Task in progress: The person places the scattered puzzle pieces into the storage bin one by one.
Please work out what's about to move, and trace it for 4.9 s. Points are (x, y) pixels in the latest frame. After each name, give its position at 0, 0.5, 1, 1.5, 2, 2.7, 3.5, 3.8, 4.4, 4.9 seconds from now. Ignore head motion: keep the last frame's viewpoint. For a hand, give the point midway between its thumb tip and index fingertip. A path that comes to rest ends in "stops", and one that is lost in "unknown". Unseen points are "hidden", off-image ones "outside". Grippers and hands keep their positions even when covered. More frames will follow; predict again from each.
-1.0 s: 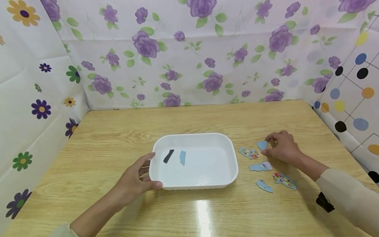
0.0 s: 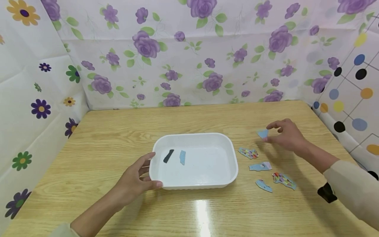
blue triangular puzzle piece: (263, 134) (255, 126) (241, 122) (223, 125) (207, 135) (196, 148) (200, 163) stops
right hand: (260, 133) (252, 125) (239, 121) (222, 125) (206, 134) (195, 147) (201, 148) (204, 146) (220, 139) (235, 130)

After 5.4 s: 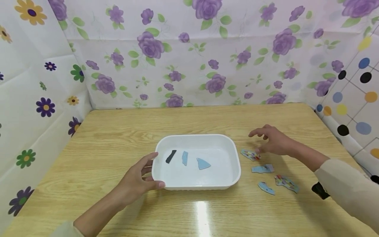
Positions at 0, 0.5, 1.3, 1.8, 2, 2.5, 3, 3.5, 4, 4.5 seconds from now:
small multicolored puzzle piece: (250, 155) (250, 155) (248, 154) (249, 149) (249, 144) (239, 134) (222, 136) (214, 143) (212, 146) (209, 153)
right hand: (248, 143) (247, 154) (247, 155) (248, 150) (248, 146) (239, 136) (223, 137) (214, 145) (212, 147) (208, 143)

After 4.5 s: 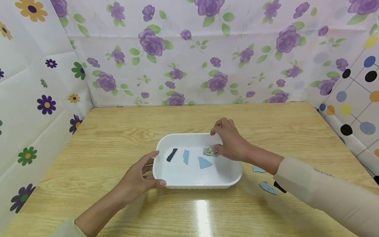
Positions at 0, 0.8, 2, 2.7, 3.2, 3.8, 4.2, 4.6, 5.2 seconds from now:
large multicolored puzzle piece: (288, 183) (288, 183) (288, 183) (288, 183) (291, 183) (291, 183) (291, 183) (287, 175) (269, 159)
right hand: (209, 142) (228, 139) (270, 161) (284, 178) (285, 181) (284, 184) (284, 184) (279, 175) (262, 158)

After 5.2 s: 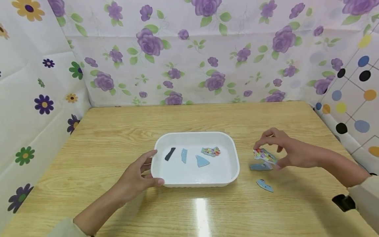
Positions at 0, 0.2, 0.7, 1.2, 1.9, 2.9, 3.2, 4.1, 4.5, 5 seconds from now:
large multicolored puzzle piece: (265, 157) (256, 152) (234, 146) (223, 148) (197, 158) (179, 175) stops
right hand: (259, 157) (250, 153) (229, 148) (219, 151) (195, 160) (181, 158) (193, 156) (233, 144) (255, 148) (259, 162)

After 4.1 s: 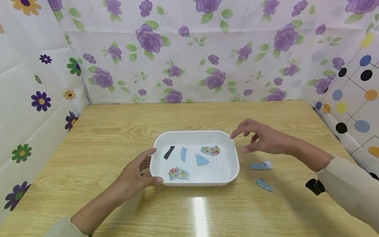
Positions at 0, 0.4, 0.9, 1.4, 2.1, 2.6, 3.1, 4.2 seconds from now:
long blue and white puzzle piece: (261, 166) (261, 166) (261, 166) (261, 166) (261, 166) (264, 163) (261, 150) (222, 144)
right hand: (233, 143) (255, 147) (259, 161) (261, 165) (262, 165) (265, 162) (264, 148) (226, 141)

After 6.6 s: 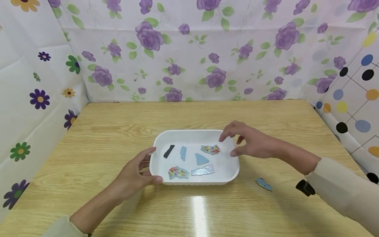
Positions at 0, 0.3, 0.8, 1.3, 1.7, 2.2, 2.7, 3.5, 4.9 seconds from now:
curved blue puzzle piece: (264, 184) (264, 184) (264, 184) (264, 184) (264, 184) (263, 183) (260, 179) (250, 152) (224, 167)
right hand: (222, 148) (230, 147) (250, 154) (253, 175) (258, 183) (258, 182) (256, 178) (246, 152) (220, 153)

